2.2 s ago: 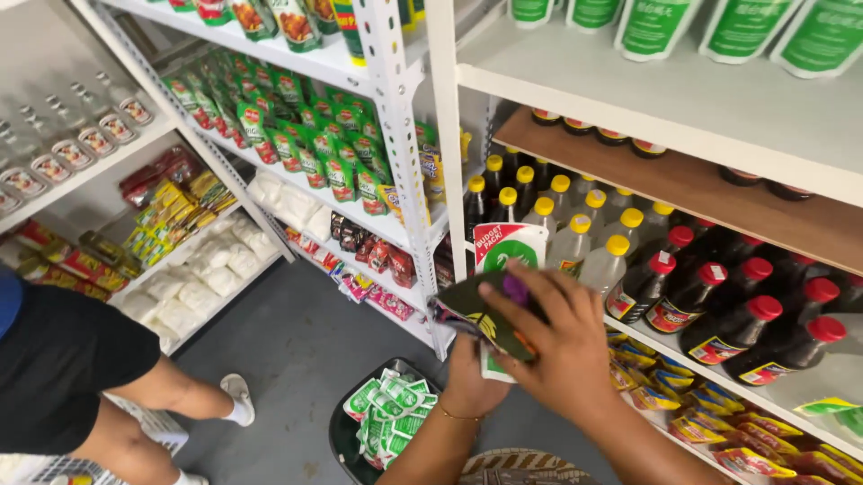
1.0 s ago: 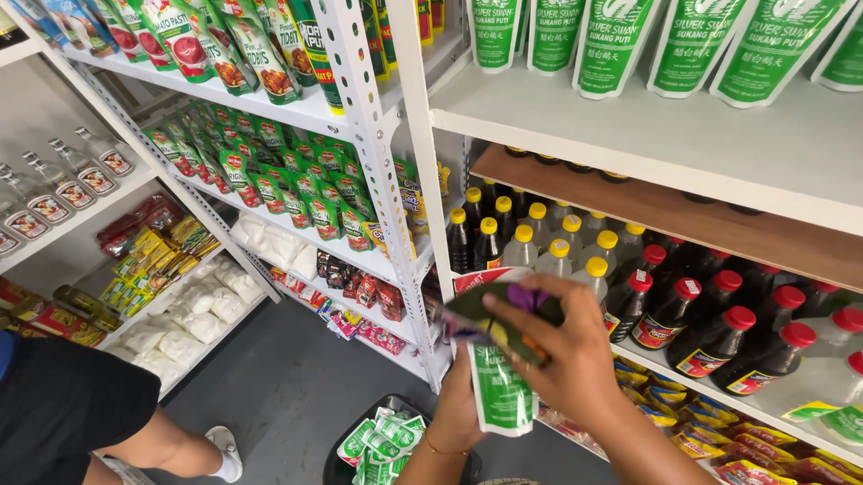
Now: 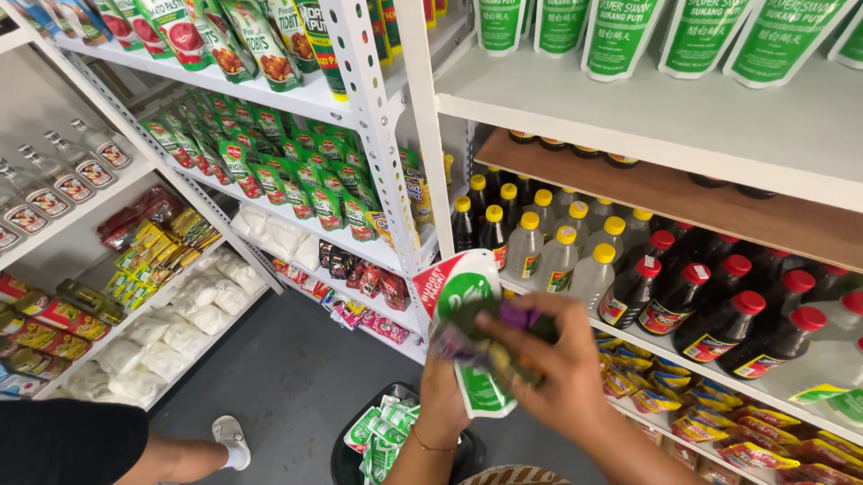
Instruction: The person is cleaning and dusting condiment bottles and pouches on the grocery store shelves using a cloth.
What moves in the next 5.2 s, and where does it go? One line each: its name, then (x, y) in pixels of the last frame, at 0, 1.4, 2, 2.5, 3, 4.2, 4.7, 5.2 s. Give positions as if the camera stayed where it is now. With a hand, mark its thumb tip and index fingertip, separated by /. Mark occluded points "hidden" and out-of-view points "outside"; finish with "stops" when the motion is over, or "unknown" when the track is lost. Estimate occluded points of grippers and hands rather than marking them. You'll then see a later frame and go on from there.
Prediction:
dark green floral cloth: (488, 337) (433, 363) (488, 370) (451, 389) (448, 312) (471, 334) (496, 375) (442, 354)
green Silver Swan vinegar pouch: (467, 323) (418, 311) (413, 329) (388, 333) (467, 370) (413, 323) (396, 342) (396, 330)
left hand: (434, 332)/(475, 312) (394, 328)/(428, 303) (410, 346)/(360, 293) (347, 351)/(378, 280) (420, 352)/(466, 313) (397, 323)/(362, 280) (339, 352)/(401, 299) (364, 360)/(400, 280)
right hand: (497, 362)/(487, 321) (440, 392)/(431, 338) (472, 365)/(472, 328) (460, 410)/(451, 356) (460, 348)/(436, 292) (461, 366)/(468, 320) (476, 366)/(477, 350) (456, 382)/(425, 326)

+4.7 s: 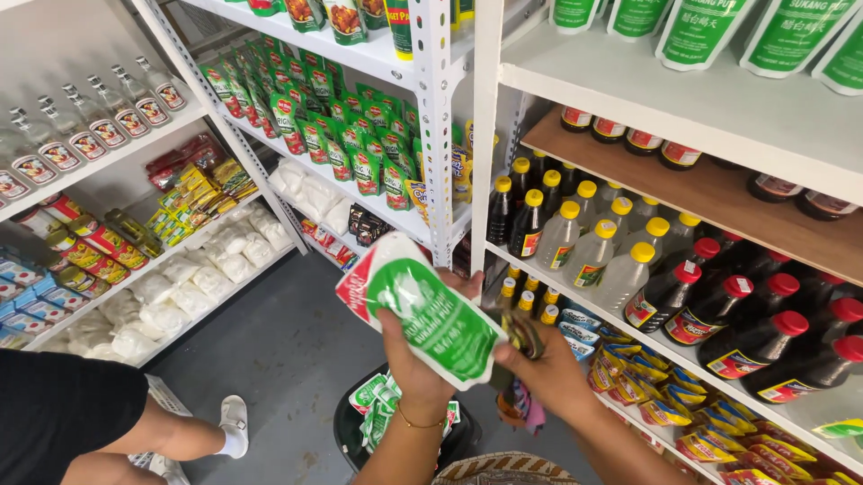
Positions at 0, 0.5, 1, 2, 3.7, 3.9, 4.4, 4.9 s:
dark green floral cloth: (519, 361) (474, 331) (464, 334) (600, 261) outside (657, 6) (635, 37) (605, 83)
green Silver Swan vinegar pouch: (425, 313) (429, 304) (433, 291) (529, 267) outside outside outside hidden
left hand: (372, 314)/(439, 270) (397, 325)/(438, 251) (383, 304)/(441, 246) (508, 246)/(527, 229) outside outside outside (520, 92)/(512, 74)
right hand: (500, 349)/(502, 334) (483, 361)/(462, 300) (473, 371)/(443, 312) (589, 242)/(573, 206) outside outside unknown

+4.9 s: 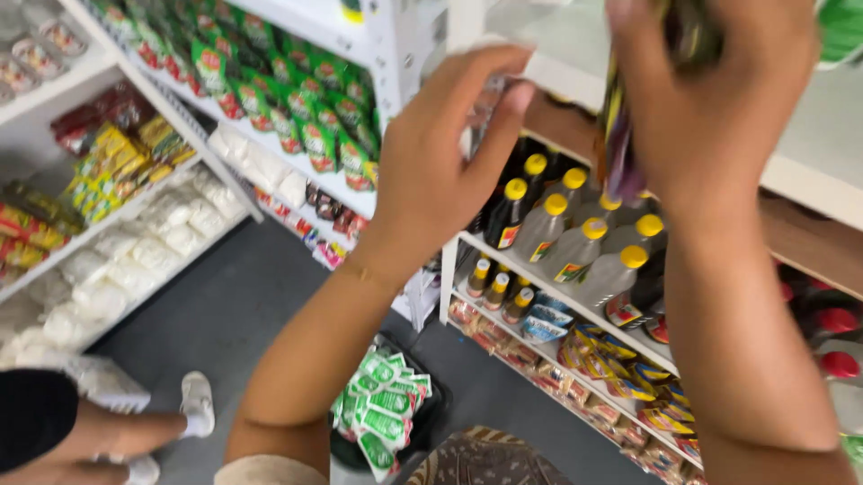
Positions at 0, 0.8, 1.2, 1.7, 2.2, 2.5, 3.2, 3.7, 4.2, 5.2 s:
dark green floral cloth: (647, 94) (373, 401) (379, 415) (367, 396) (427, 400) (491, 419) (770, 472) outside outside outside
green Silver Swan vinegar pouch: hidden hidden hidden (345, 401) (383, 381) (451, 346) (703, 399) (718, 370) (660, 348) (638, 361)
left hand: (517, 93)/(508, 63) (349, 421)/(343, 423) (360, 426)/(349, 418) (341, 414)/(336, 408) (333, 378)/(360, 365) (429, 396)/(452, 327) (637, 377)/(699, 392) (647, 357)/(735, 393) (595, 341)/(674, 362) (625, 392)/(596, 305)
right hand: (609, 93)/(601, 82) (362, 399)/(360, 393) (372, 418)/(369, 411) (361, 404)/(352, 387) (400, 389)/(397, 379) (468, 366)/(457, 351) outside/(786, 444) outside outside (671, 469)/(676, 396)

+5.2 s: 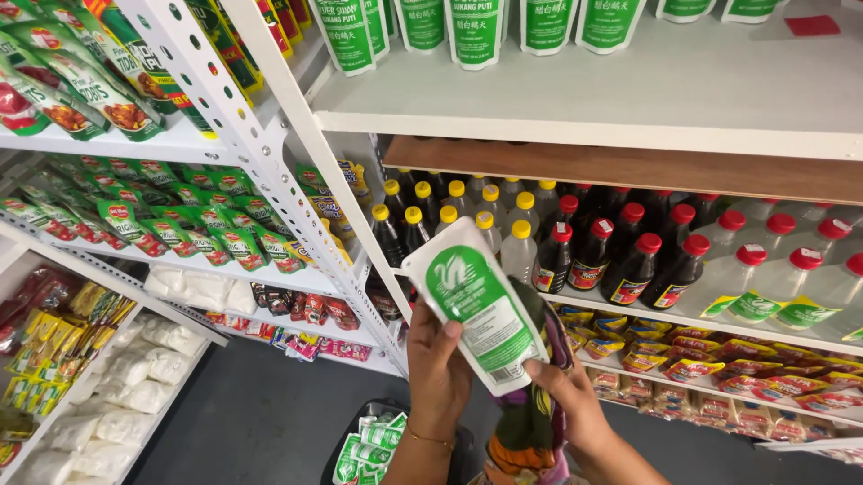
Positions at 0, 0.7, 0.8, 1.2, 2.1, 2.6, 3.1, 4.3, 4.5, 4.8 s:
dark green floral cloth: (533, 404) (520, 374) (498, 385) (510, 338) (501, 364) (543, 410) (506, 362) (496, 362) (520, 316) (504, 328)
green Silver Swan vinegar pouch: (475, 307) (435, 323) (443, 309) (489, 337) (451, 310) (453, 323) (443, 308) (475, 311) (484, 343) (495, 363)
left hand: (457, 328)/(431, 284) (391, 332)/(429, 269) (393, 332)/(440, 279) (441, 339)/(502, 307) (411, 321)/(421, 262) (434, 331)/(440, 262) (393, 327)/(434, 255) (436, 349)/(488, 285) (439, 354)/(492, 300) (450, 357)/(494, 309)
right hand: (528, 367)/(525, 320) (529, 398)/(516, 349) (500, 407)/(485, 362) (500, 364)/(494, 320) (467, 414)/(498, 326) (521, 371)/(508, 335) (495, 385)/(495, 336) (505, 372)/(488, 328) (514, 339)/(508, 290) (503, 352)/(496, 299)

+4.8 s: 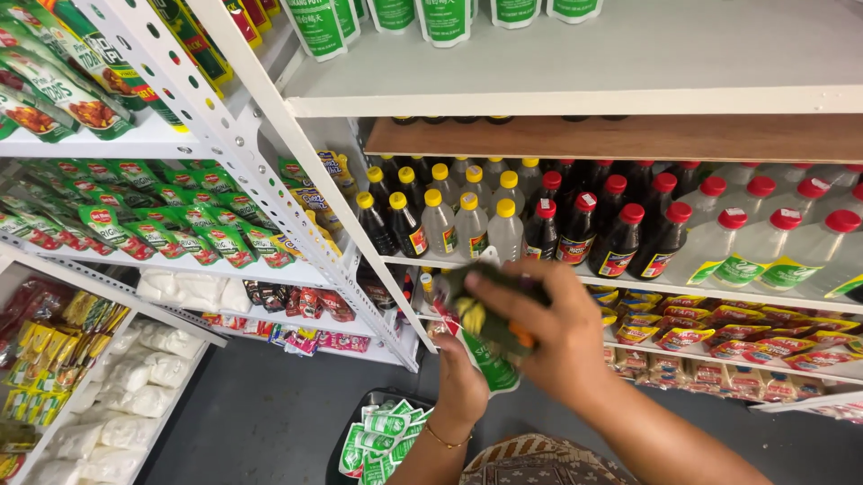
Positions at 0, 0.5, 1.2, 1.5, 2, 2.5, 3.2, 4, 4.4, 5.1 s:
dark green floral cloth: (488, 307) (467, 377) (470, 382) (494, 311) (462, 367) (494, 373) (424, 400) (446, 388) (413, 284) (614, 281)
green Silver Swan vinegar pouch: (483, 344) (400, 294) (402, 302) (465, 329) (389, 311) (409, 324) (387, 322) (407, 327) (426, 352) (547, 205)
left hand: (437, 339)/(481, 289) (343, 310)/(399, 240) (346, 314)/(396, 249) (450, 327)/(469, 268) (364, 323)/(379, 266) (382, 337)/(377, 287) (344, 324)/(384, 271) (366, 318)/(410, 276) (387, 331)/(436, 306) (535, 217)/(521, 153)
right hand: (489, 332)/(478, 278) (467, 390)/(449, 353) (473, 394)/(450, 359) (497, 334)/(483, 284) (474, 387)/(447, 340) (472, 349)/(464, 312) (430, 418)/(400, 383) (429, 399)/(414, 372) (416, 309)/(404, 271) (558, 252)/(583, 199)

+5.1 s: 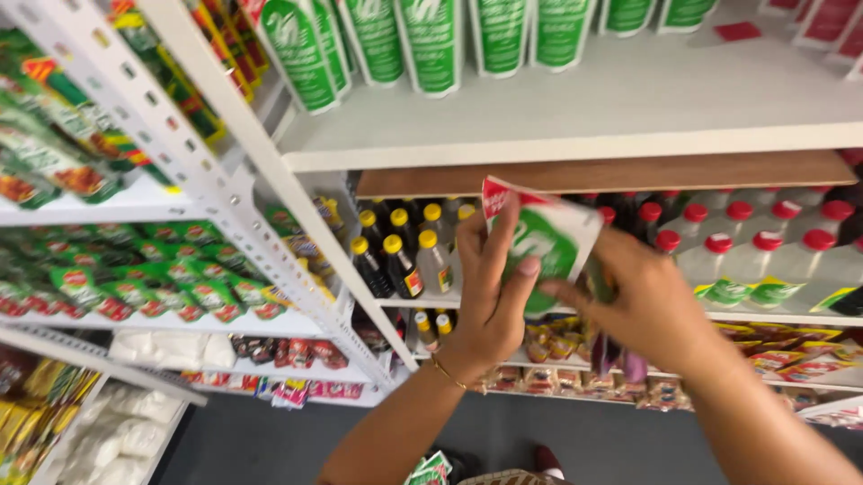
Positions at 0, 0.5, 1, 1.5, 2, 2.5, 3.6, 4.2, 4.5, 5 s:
dark green floral cloth: (610, 317) (747, 114) (720, 74) (703, 80) (752, 89) (513, 261) outside (427, 479) (416, 410) (422, 361)
green Silver Swan vinegar pouch: (539, 249) (687, 6) outside outside (650, 11) hidden hidden hidden hidden hidden
green Silver Swan vinegar pouch: hidden hidden hidden hidden hidden hidden outside (366, 452) (385, 437) (398, 366)
left hand: (527, 260)/(508, 202) (662, 33)/(635, 27) (640, 15)/(612, 18) (634, 28)/(613, 20) (643, 62)/(611, 54) (433, 247)/(420, 240) outside (374, 453)/(367, 448) (368, 430)/(378, 415) (412, 412)/(403, 343)
right hand: (552, 291)/(569, 238) (689, 40)/(704, 39) (654, 35)/(677, 22) (636, 53)/(667, 43) (680, 70)/(725, 39) (505, 277)/(501, 239) outside/(429, 484) (409, 466)/(417, 458) (405, 402)/(414, 384) (417, 354)/(421, 333)

